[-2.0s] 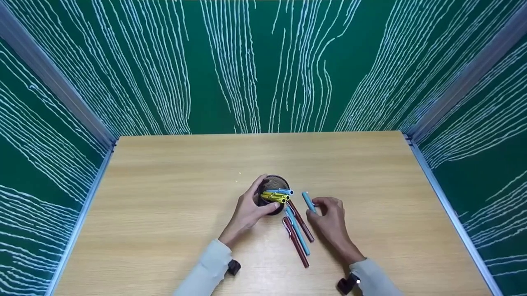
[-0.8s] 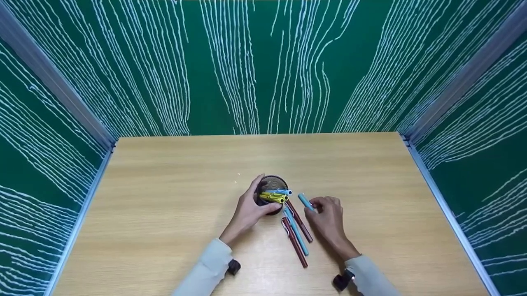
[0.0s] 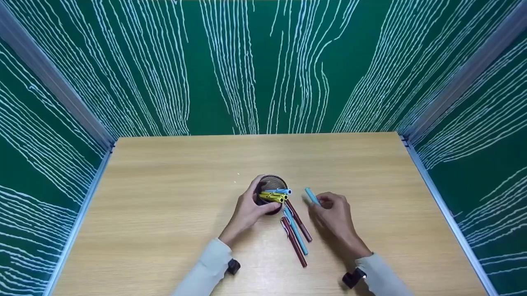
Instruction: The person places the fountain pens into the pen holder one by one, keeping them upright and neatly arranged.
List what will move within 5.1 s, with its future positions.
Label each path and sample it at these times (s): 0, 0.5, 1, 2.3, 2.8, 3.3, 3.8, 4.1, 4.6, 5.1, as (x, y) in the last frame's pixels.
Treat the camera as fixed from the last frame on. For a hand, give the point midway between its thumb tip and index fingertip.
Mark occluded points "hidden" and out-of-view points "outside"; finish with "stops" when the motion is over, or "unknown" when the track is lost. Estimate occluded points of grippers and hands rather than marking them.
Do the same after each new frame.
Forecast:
light blue fountain pen: (315, 200) (318, 197) (319, 193) (319, 188) (317, 182) (311, 176) (301, 173) (294, 177) (287, 181) (279, 187)
right hand: (323, 201) (327, 198) (328, 195) (330, 182) (329, 177) (324, 171) (315, 168) (309, 175) stops

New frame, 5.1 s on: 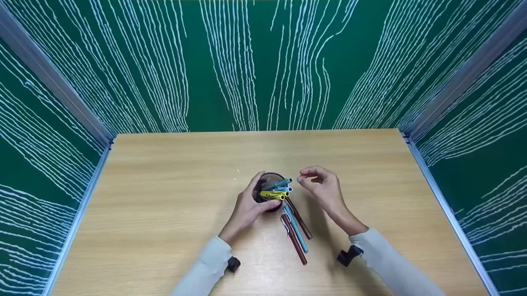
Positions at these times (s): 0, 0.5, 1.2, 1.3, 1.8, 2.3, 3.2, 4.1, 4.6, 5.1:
dark red fountain pen: (299, 217) (299, 217) (299, 217) (299, 217) (299, 217) (294, 210) (308, 209) (310, 211) (311, 210) (314, 204)
right hand: (310, 175) (311, 185) (308, 196) (308, 198) (306, 203) (304, 205) (317, 208) (317, 210) (317, 209) (320, 203)

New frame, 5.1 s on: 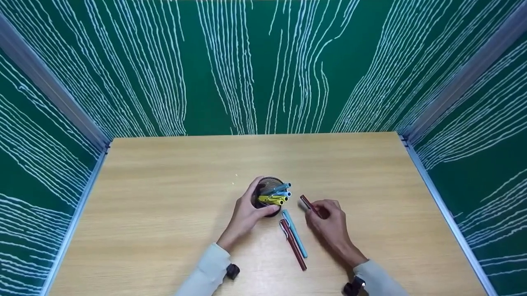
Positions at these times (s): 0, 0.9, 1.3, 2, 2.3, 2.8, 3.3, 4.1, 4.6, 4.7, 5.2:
dark red fountain pen: (313, 209) (324, 185) (325, 186) (311, 170) (306, 166) (293, 166) (285, 173) (274, 185) stops
right hand: (319, 207) (332, 185) (331, 177) (323, 164) (318, 159) (306, 161) (298, 170) (304, 169) (308, 180) (308, 182) (306, 200)

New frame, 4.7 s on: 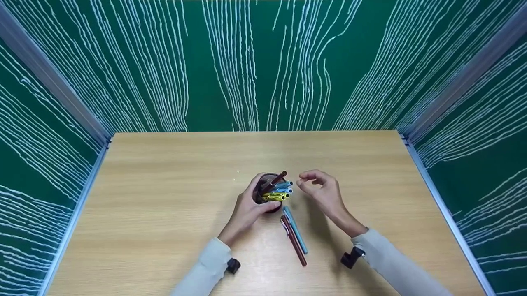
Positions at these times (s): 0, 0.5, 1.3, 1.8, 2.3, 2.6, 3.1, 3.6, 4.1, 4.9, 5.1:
light blue fountain pen: (296, 230) (296, 230) (296, 230) (295, 229) (298, 221) (299, 221) (300, 222) (300, 221) (300, 222) (313, 210) (318, 210)
right hand: (309, 179) (306, 197) (302, 213) (300, 215) (303, 216) (305, 217) (306, 219) (308, 219) (308, 219) (319, 209) (325, 206)

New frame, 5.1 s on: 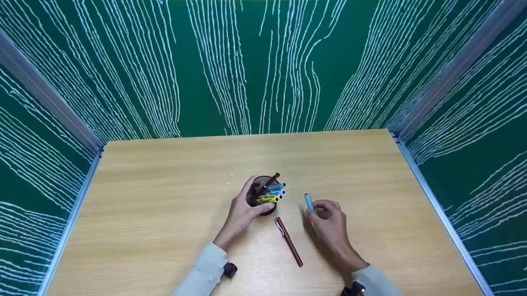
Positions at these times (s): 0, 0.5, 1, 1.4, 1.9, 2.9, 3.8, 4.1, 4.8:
light blue fountain pen: (312, 210) (315, 209) (316, 199) (311, 183) (290, 170) (274, 169) (263, 183) stops
right hand: (319, 206) (326, 201) (330, 193) (328, 177) (309, 162) (289, 163) (295, 164) (299, 171) (303, 188)

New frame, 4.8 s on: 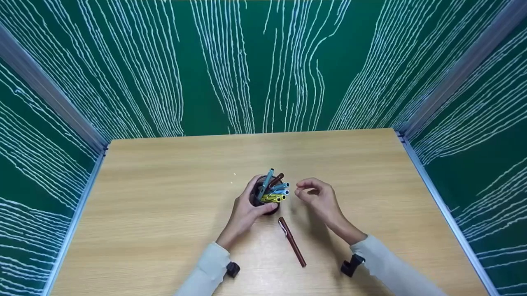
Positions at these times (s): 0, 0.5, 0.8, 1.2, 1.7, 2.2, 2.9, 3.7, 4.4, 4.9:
dark red fountain pen: (292, 242) (292, 242) (292, 242) (292, 242) (292, 242) (290, 237) (290, 234) (300, 224) (319, 200) (321, 192)
right hand: (306, 188) (306, 203) (305, 212) (303, 220) (299, 229) (296, 229) (295, 231) (304, 223) (326, 196) (331, 184)

